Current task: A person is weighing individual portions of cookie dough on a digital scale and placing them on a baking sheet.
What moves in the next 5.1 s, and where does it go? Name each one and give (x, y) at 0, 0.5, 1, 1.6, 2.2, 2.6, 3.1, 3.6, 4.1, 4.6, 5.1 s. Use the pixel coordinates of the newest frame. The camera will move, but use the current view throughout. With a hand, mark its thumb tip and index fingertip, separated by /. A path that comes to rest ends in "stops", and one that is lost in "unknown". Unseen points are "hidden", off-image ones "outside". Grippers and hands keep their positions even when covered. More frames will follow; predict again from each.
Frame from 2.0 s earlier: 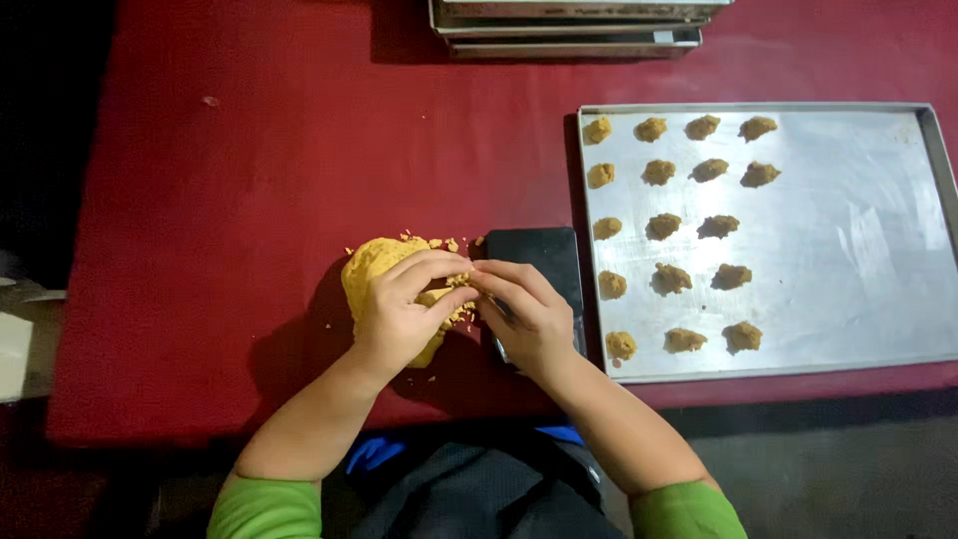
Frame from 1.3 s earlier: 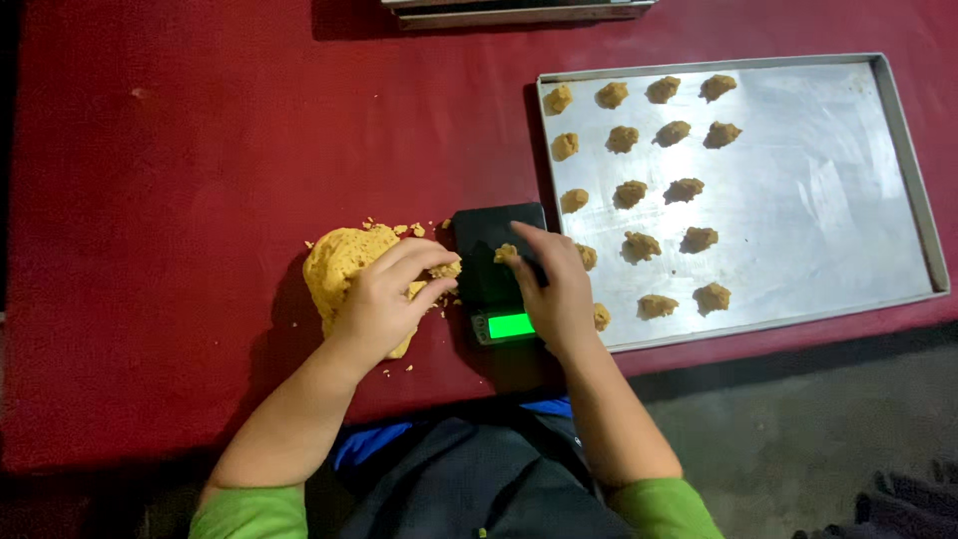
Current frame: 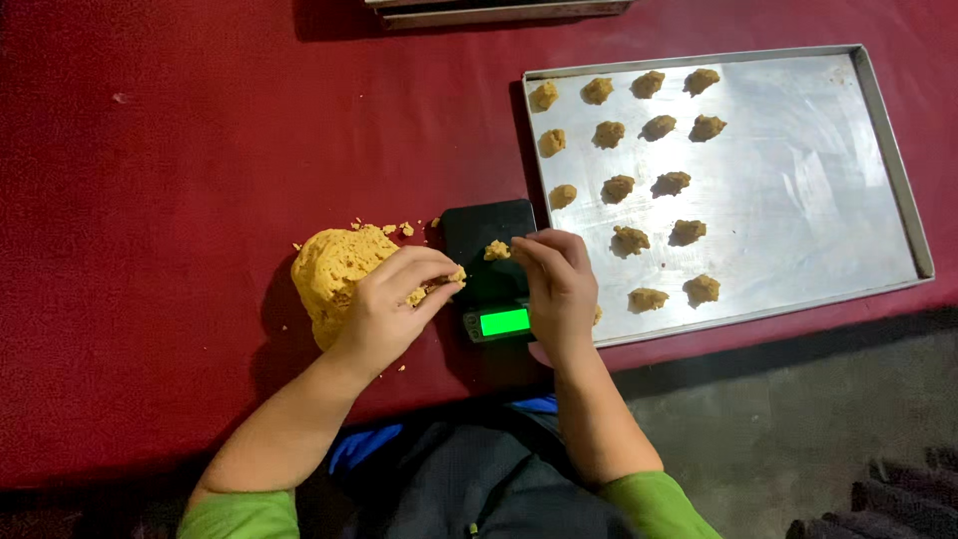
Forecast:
small cookie dough portion: (497, 250) (497, 250) (497, 250) (497, 250) (497, 250) (497, 250) (497, 251) (448, 291) hidden hidden hidden
crumbly scrap of yellow dough: (457, 274) (463, 280) (464, 286) (462, 275) (463, 277) (465, 282) (438, 258) (432, 256) (444, 258) (465, 257) (500, 256)
left hand: (461, 284)/(462, 272) (456, 283)/(468, 276) (463, 286)/(468, 275) (462, 281)/(463, 273) (460, 279)/(464, 271) (466, 285)/(465, 277) (438, 264)/(433, 253) (434, 261)/(425, 248) (443, 264)/(439, 253) (460, 269)/(463, 250) (498, 262)/(496, 249)
right hand: (523, 250)/(518, 241) (570, 243)/(551, 233) (469, 302)/(472, 277) (514, 250)/(501, 244) (559, 252)/(550, 244) (478, 293)/(475, 279) (497, 263)/(494, 236) (456, 299)/(443, 288) (491, 262)/(483, 251) (653, 222)/(662, 189) (721, 167)/(713, 180)

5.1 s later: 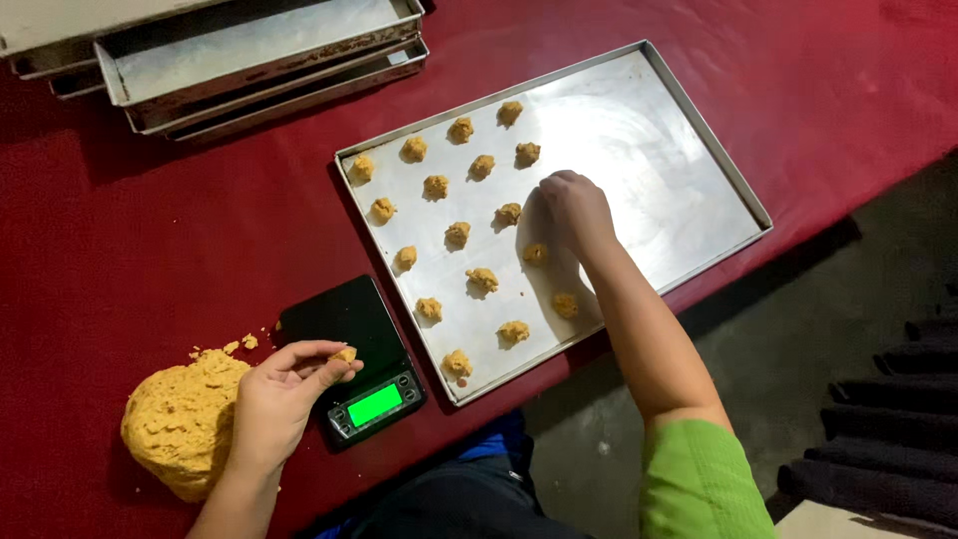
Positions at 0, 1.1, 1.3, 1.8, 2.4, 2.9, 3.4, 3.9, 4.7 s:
small cookie dough portion: hidden hidden hidden (210, 379) (294, 334) (330, 350) (340, 348) stops
left hand: (343, 362)/(341, 348) (119, 428)/(128, 413) (120, 434)/(116, 403) (123, 424)/(126, 397) (174, 390)/(171, 372) (166, 384)/(175, 374) (157, 384)/(167, 374) (78, 412)/(106, 399) (116, 435)/(138, 414)
right hand: (553, 192)/(550, 206) (237, 414)/(222, 393) (195, 413)/(174, 378) (193, 402)/(182, 376) (295, 323)/(282, 313) (328, 354)/(322, 341) (341, 333)/(327, 328) (343, 331)/(325, 331) (267, 457)/(256, 431)

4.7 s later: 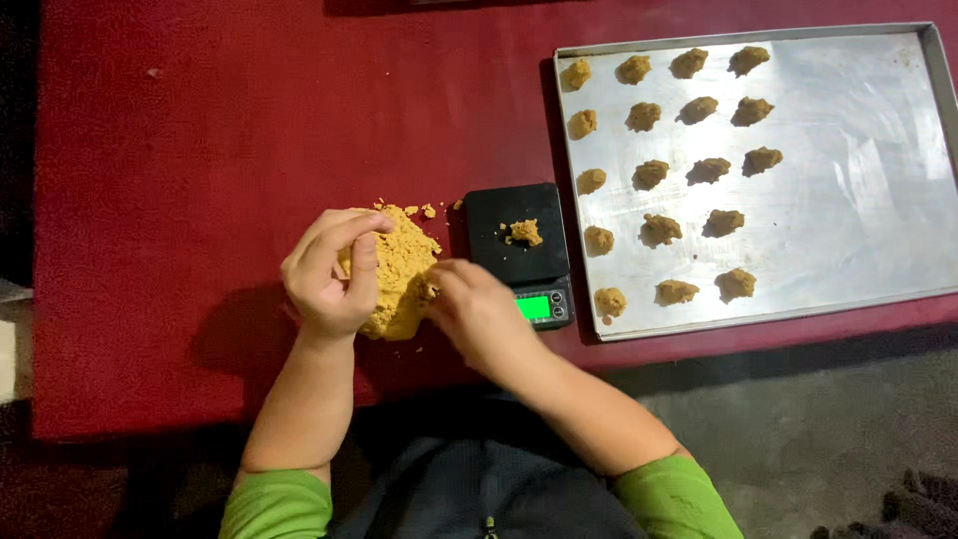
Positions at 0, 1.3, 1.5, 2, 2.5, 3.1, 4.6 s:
left hand: (368, 227)/(385, 217) (358, 227)/(373, 220) (356, 226)/(372, 219) (350, 229)/(365, 219) stops
right hand: (426, 307)/(424, 281) (535, 230)/(526, 228) (578, 220)/(566, 206) (601, 223)/(589, 217) (440, 288)/(435, 275) (479, 247)/(466, 242) (506, 263)/(493, 261)

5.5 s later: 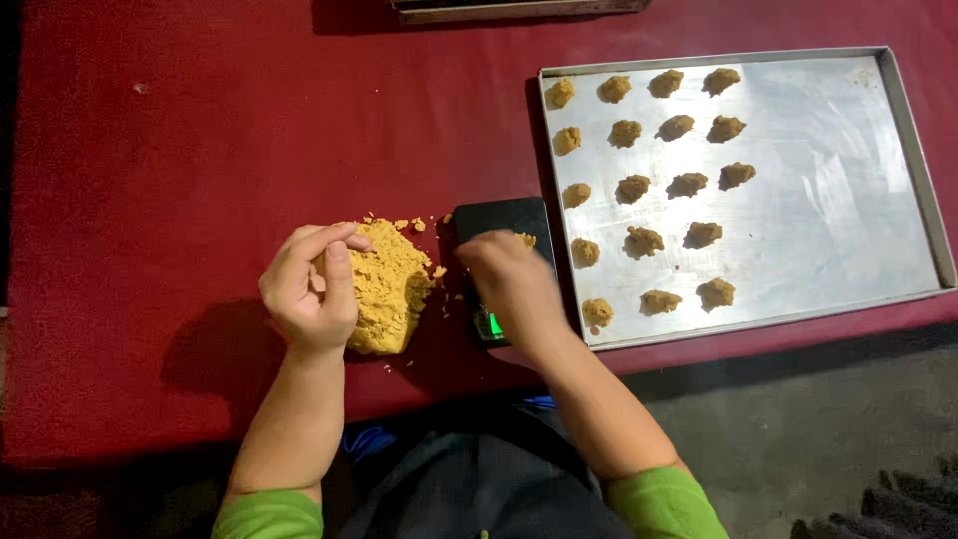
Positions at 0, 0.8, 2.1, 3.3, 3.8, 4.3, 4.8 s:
right hand: (472, 259)/(460, 257) (576, 230)/(559, 224) (434, 279)/(439, 282) (509, 254)/(506, 243) (436, 302)/(432, 293) (436, 293)/(436, 293) (468, 277)/(451, 259)

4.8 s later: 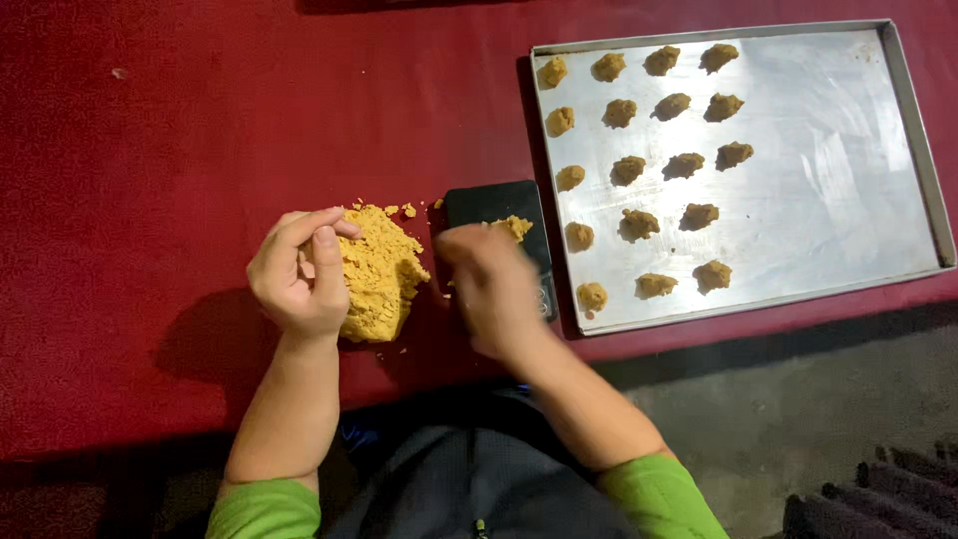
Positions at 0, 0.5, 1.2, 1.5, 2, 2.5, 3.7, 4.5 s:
small cookie dough portion: (513, 228) (507, 229) (490, 231) (508, 225) (538, 214) (569, 203) hidden (739, 212)
left hand: (325, 224)/(341, 215) (326, 226)/(343, 214) (318, 227)/(336, 216) (326, 227)/(342, 216) (327, 222)/(345, 212) (357, 240)/(366, 232) (318, 181)/(316, 132) (359, 222)/(358, 203)
right hand: (459, 261)/(442, 243) (499, 231)/(513, 208) (496, 244)/(490, 215) (487, 264)/(467, 248) (497, 238)/(497, 210) (570, 212)/(565, 189) (726, 172)/(723, 157) (403, 248)/(389, 239)

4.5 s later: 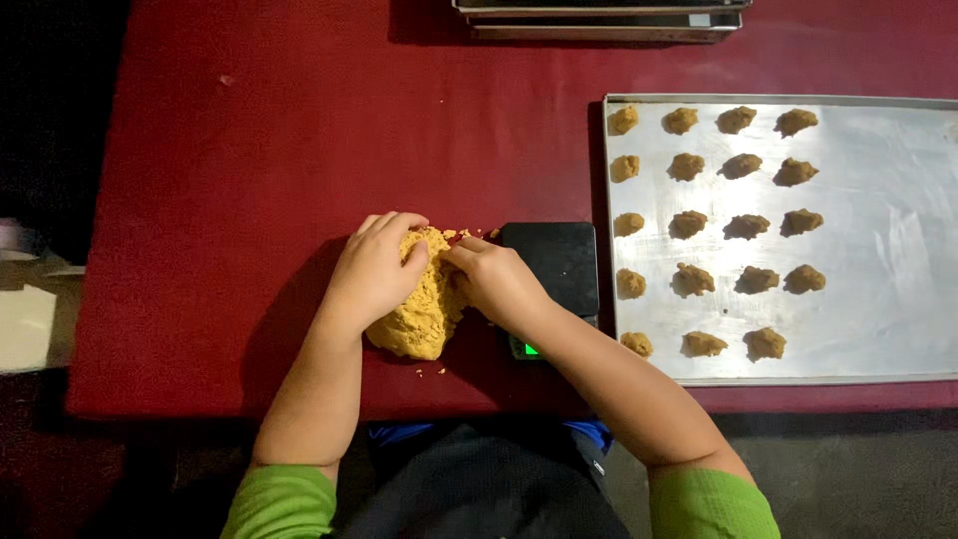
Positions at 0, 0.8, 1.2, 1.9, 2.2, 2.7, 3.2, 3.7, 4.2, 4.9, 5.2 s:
left hand: (423, 243)/(424, 224) (433, 230)/(438, 206) (461, 265)/(477, 251) (429, 251)/(443, 241) (413, 243)/(429, 231) (404, 242)/(423, 232) (402, 241)/(419, 231) (401, 243)/(418, 235) (402, 241)/(418, 230) (436, 240)/(447, 238) (429, 232)/(441, 228)
right hand: (457, 271)/(445, 260) (544, 266)/(551, 260) (602, 272)/(605, 266) (546, 290)/(544, 280) (462, 301)/(453, 290) (568, 271)/(560, 266) (647, 281)/(631, 270) (622, 285)/(609, 275) (467, 306)/(464, 293) (573, 277)/(552, 270) (652, 284)/(624, 264)

